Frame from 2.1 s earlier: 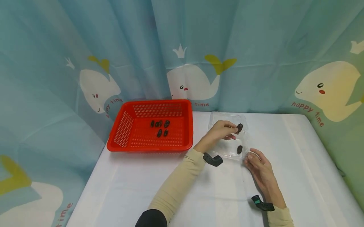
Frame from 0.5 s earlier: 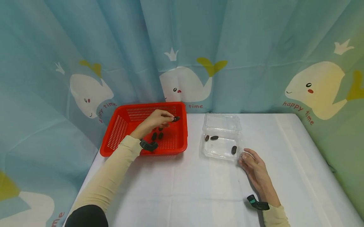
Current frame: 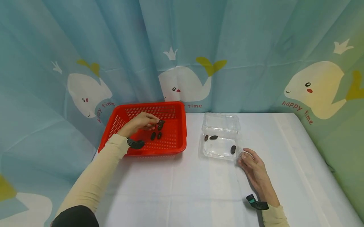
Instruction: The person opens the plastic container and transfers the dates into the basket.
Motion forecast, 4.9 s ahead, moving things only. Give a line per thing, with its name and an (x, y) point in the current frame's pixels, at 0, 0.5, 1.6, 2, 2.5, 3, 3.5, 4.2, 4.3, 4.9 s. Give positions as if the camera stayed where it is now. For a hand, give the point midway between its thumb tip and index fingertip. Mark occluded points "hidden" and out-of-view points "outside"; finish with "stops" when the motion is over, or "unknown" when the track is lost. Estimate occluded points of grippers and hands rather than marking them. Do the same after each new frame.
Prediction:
dark brown date: (162, 122) (152, 128) (147, 133) stops
left hand: (159, 122) (148, 127) (144, 132) (143, 131) (149, 125) (165, 121) (182, 122) (208, 131) (211, 132) (227, 140)

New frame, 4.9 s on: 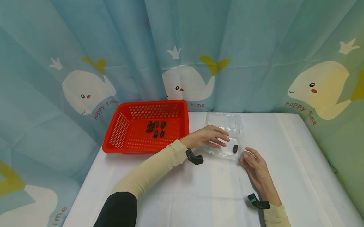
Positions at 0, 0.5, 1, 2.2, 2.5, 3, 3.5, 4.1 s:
dark brown date: (235, 149) (235, 149) (235, 149) (236, 149) (236, 149) (234, 148) (233, 144) (232, 140)
left hand: (228, 138) (231, 142) (230, 144) (237, 150) (237, 150) (235, 150) (235, 146) (234, 142)

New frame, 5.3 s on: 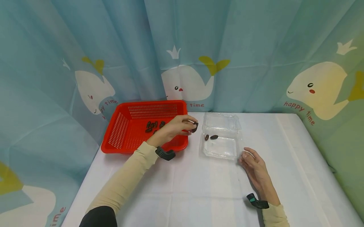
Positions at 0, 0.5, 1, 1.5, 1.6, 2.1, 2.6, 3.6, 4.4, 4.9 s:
dark brown date: (195, 127) (176, 119) (159, 117) (148, 122) (147, 122) (146, 124) (143, 126) stops
left hand: (196, 125) (176, 118) (160, 113) (148, 117) (147, 118) (145, 119) (143, 121) (141, 125) (142, 122) (156, 120)

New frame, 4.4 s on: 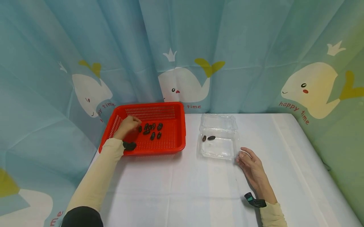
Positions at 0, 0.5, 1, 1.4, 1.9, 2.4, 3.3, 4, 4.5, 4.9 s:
dark brown date: (212, 138) (212, 138) (212, 138) (212, 138) (212, 138) (212, 138) hidden hidden (221, 145) (222, 146)
left hand: (140, 123) (153, 122) (169, 124) (181, 129) (196, 134) (207, 136) (216, 133) (219, 136) (221, 140) (223, 144)

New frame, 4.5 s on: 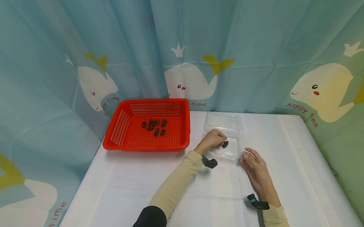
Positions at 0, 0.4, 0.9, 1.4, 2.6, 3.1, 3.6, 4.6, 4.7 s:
dark brown date: (225, 144) (227, 145) (227, 146) (227, 145) (218, 132) (195, 124) (172, 122) (147, 129) (146, 130)
left hand: (226, 140) (228, 144) (229, 146) (228, 146) (219, 133) (195, 124) (172, 121) (145, 126) (145, 127)

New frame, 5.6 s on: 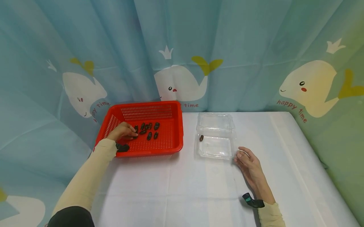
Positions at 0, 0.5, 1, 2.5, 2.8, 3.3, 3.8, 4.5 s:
left hand: (136, 134) (134, 131) (145, 124) (199, 136) (203, 137) (205, 138) (210, 135) (211, 137)

